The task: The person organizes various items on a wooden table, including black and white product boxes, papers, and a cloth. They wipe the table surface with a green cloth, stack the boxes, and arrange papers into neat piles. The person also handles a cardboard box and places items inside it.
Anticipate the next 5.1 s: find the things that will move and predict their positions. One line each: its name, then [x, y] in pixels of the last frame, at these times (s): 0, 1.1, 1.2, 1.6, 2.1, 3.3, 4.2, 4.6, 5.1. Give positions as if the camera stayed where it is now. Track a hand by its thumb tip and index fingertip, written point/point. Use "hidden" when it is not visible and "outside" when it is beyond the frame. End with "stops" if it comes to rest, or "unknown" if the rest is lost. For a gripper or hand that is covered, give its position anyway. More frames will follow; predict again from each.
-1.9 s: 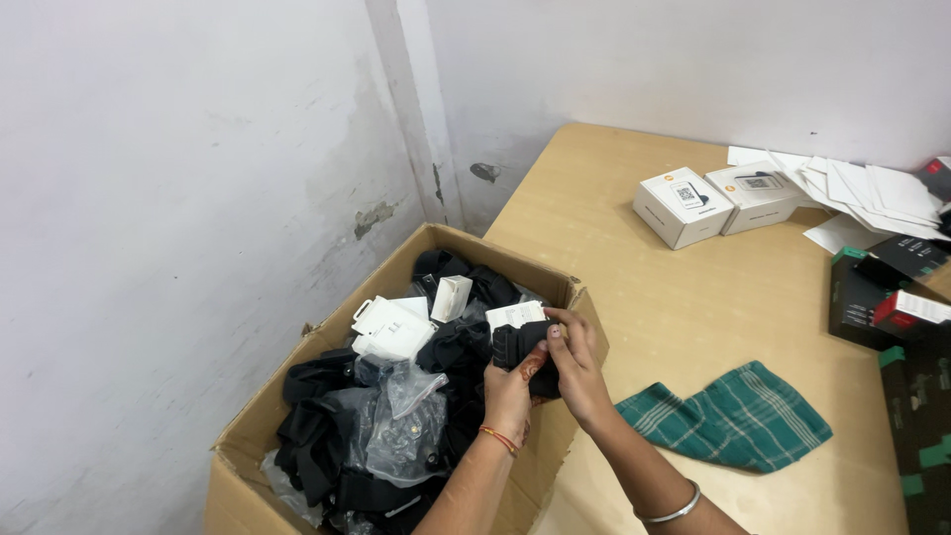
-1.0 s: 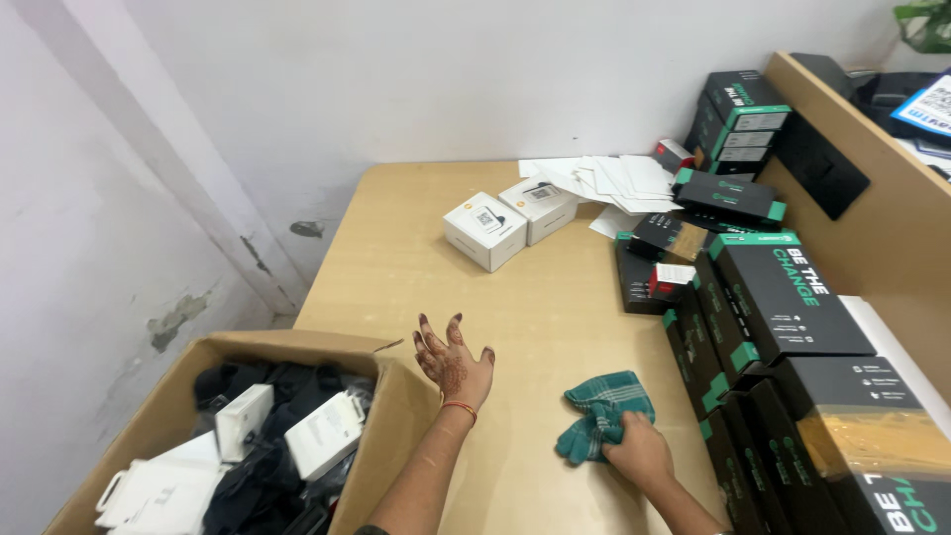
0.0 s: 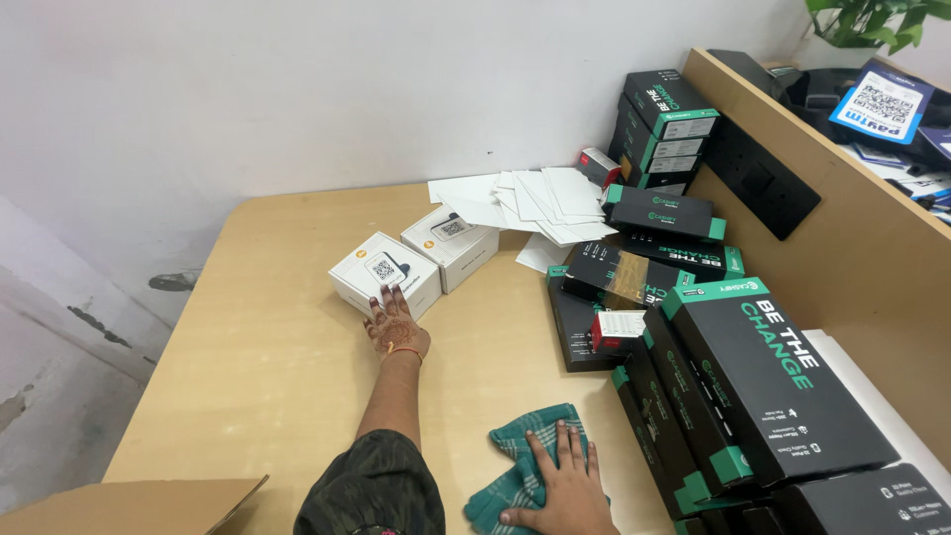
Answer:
green checked cloth: [528, 465] outside outside [518, 495] outside [597, 425] [587, 419] [598, 425] outside
white Jio product box: [385, 278] outside outside outside outside [570, 433] [588, 422] stops
white Jio product box: [452, 244] [452, 244] [452, 244] [452, 244] [452, 244] [452, 244] [424, 261] [413, 422] outside
left hand: [412, 331]/[392, 282] outside/[452, 520] outside/[466, 534] outside outside [516, 407]/[509, 390] [455, 324]/[434, 281] [472, 480]/[453, 434] outside
right hand: [502, 518]/[533, 431] outside outside [505, 502]/[531, 470] outside [552, 421]/[573, 393] [532, 426]/[569, 379] [544, 427]/[571, 393] outside

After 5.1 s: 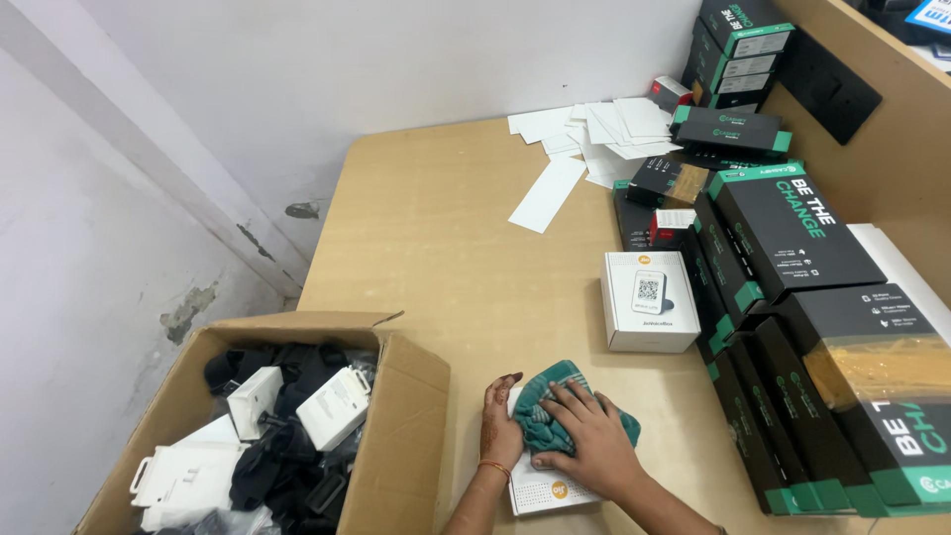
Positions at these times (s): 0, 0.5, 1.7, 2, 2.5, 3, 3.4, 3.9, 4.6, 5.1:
green checked cloth: [568, 409] [564, 446] [602, 466] [665, 420] [705, 374] [691, 364] [540, 376] stops
white Jio product box: [547, 453] [547, 457] [552, 399] [610, 423] [663, 389] [665, 378] stops
thick stack of white cards: [624, 128] [624, 128] [624, 128] [624, 128] [624, 128] [624, 128] [624, 128] [624, 128] [618, 132] [602, 131]
left hand: [517, 402]/[515, 375] [492, 390]/[517, 394] [512, 367]/[497, 375] [592, 373]/[571, 368] [618, 329]/[617, 328] [518, 340]/[513, 340] [501, 300]/[494, 298] [569, 265]/[550, 243] [580, 262]/[548, 233] [583, 264]/[551, 237]
right hand: [538, 462]/[543, 400] [545, 484]/[534, 429] [592, 441]/[605, 419] [649, 434]/[664, 395] [655, 400]/[665, 356] [623, 352]/[629, 327] [527, 324]/[534, 304] [592, 198]/[599, 180] [612, 149]/[619, 126] [600, 139]/[599, 133]

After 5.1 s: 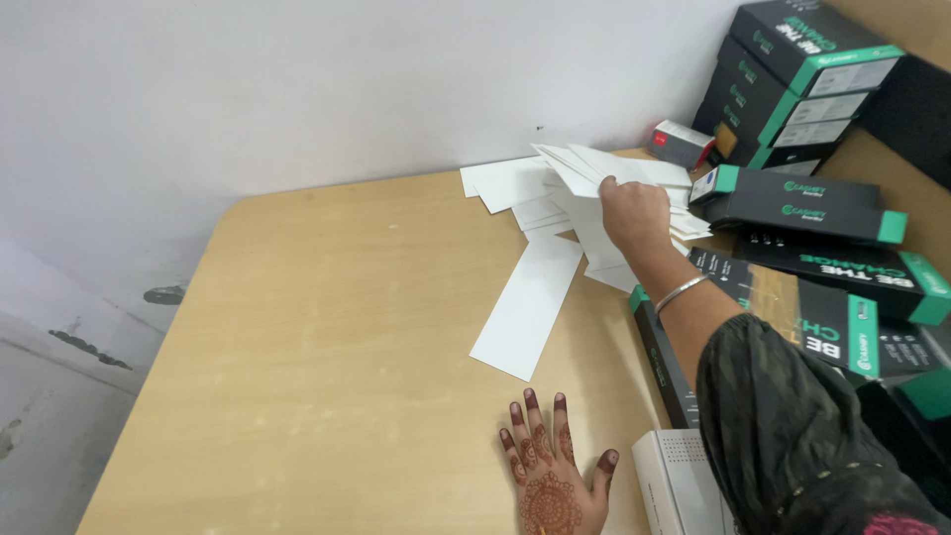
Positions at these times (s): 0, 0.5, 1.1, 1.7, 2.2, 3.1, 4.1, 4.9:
thick stack of white cards: [621, 190] [535, 393] outside outside outside outside outside outside
left hand: [613, 448]/[552, 396] [478, 474]/[498, 440] outside outside outside unknown
right hand: [616, 200]/[613, 189] [604, 454]/[617, 455] outside outside outside unknown

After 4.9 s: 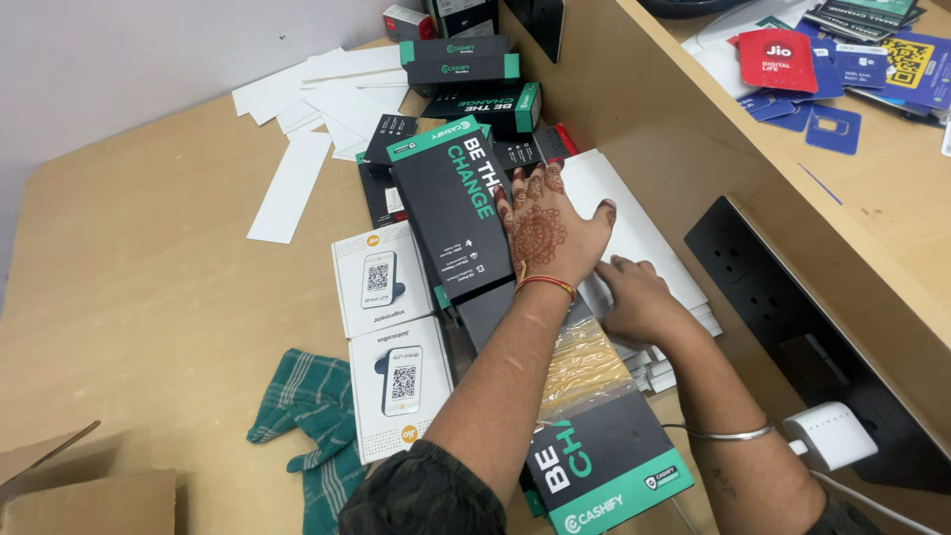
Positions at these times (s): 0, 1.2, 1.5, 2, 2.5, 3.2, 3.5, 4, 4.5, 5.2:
thick stack of white cards: [624, 238] [646, 229] stops
small taped black and green box: [389, 141] [389, 141] [389, 141] [423, 159] [359, 179] [381, 299] [374, 269] stops
small black and green box: [376, 193] [376, 193] [376, 193] [376, 193] [376, 193] [376, 193] [376, 193] [386, 194] [303, 204] [300, 124]
left hand: [607, 203]/[550, 160] [302, 374]/[299, 355] [308, 342]/[294, 324] [301, 340]/[279, 317] [303, 340]/[277, 315] [352, 315]/[350, 297] [403, 313]/[384, 300] [435, 324]/[406, 293] [433, 320]/[405, 289] [413, 324]/[391, 291]
right hand: [593, 323]/[590, 263] [301, 390]/[329, 361] [349, 243]/[364, 213] [392, 205]/[381, 153] [334, 207]/[328, 184] [431, 363]/[401, 333] [327, 273]/[350, 245] [366, 219]/[396, 161] [313, 238]/[278, 171] [293, 172]/[278, 99]

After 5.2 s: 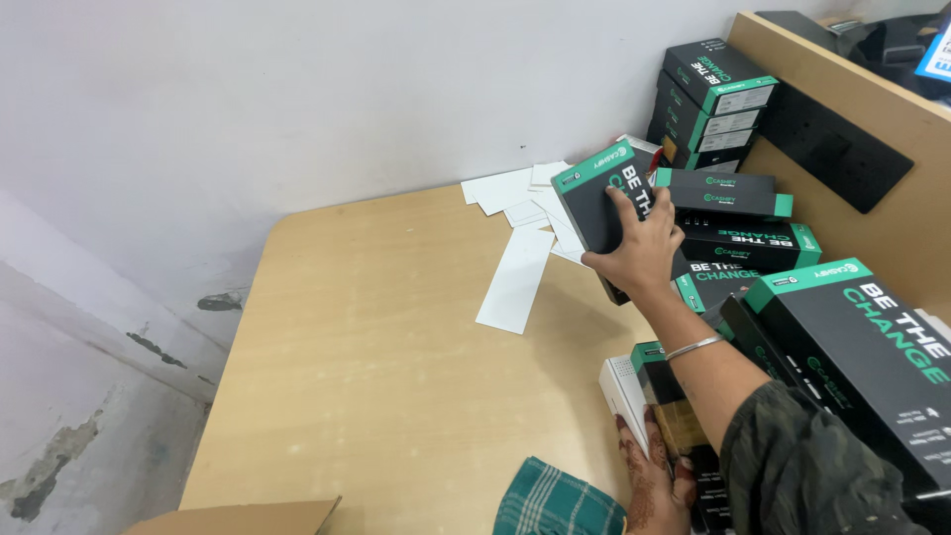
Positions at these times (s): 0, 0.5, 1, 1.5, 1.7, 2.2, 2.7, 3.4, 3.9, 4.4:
small taped black and green box: [676, 416] [676, 416] [676, 416] [676, 416] [676, 416] [676, 416] [676, 416] [676, 416] [678, 374] [676, 347]
small black and green box: [620, 215] [802, 522] outside outside outside outside outside outside outside outside
left hand: [679, 461]/[646, 411] [693, 525]/[680, 453] [670, 463]/[627, 414] outside outside [663, 479]/[668, 477] [700, 486]/[631, 449] [644, 428]/[604, 396] [662, 398]/[596, 370] [585, 441]/[556, 410]
right hand: [586, 261]/[611, 189] outside/[814, 443] outside outside outside outside outside outside outside outside

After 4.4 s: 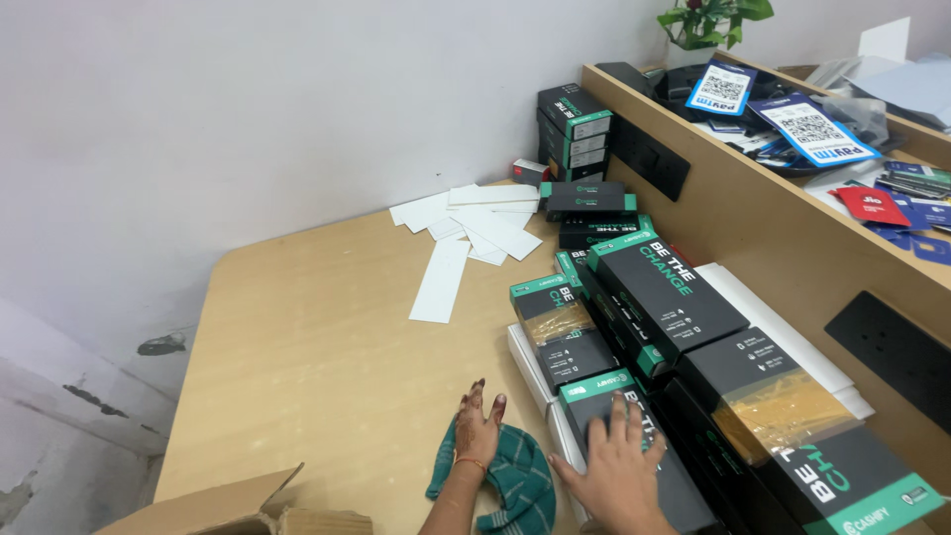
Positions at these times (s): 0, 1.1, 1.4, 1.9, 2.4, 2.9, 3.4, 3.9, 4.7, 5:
small black and green box: [630, 450] hidden hidden hidden hidden hidden [616, 415] stops
single long white card: [440, 279] [440, 279] [440, 279] [440, 306] [429, 307] [414, 341] [362, 409] [419, 453] hidden hidden
small bunch of white cards: [496, 235] [488, 244] [487, 242] [483, 253] [474, 264] [473, 287] [428, 363] [430, 391] [416, 402] [382, 374]
few fanned white cards: [493, 196] [493, 196] [493, 196] [493, 196] [493, 196] [475, 222] [373, 301] stops
left hand: [502, 397]/[480, 381] [459, 336]/[433, 323] [456, 334]/[433, 323] [456, 331]/[431, 327] [443, 336]/[420, 316] [424, 353]/[397, 356] [391, 419]/[333, 441] [444, 422]/[396, 417] [427, 425]/[394, 433] [400, 407]/[372, 407]
right hand: [556, 459]/[601, 426] [453, 264]/[479, 241] [455, 257]/[481, 242] [458, 258]/[501, 233] [447, 265]/[479, 243] [448, 291]/[479, 262] [426, 419]/[445, 366] [466, 382]/[483, 375] [425, 416]/[444, 407] [399, 397]/[408, 367]

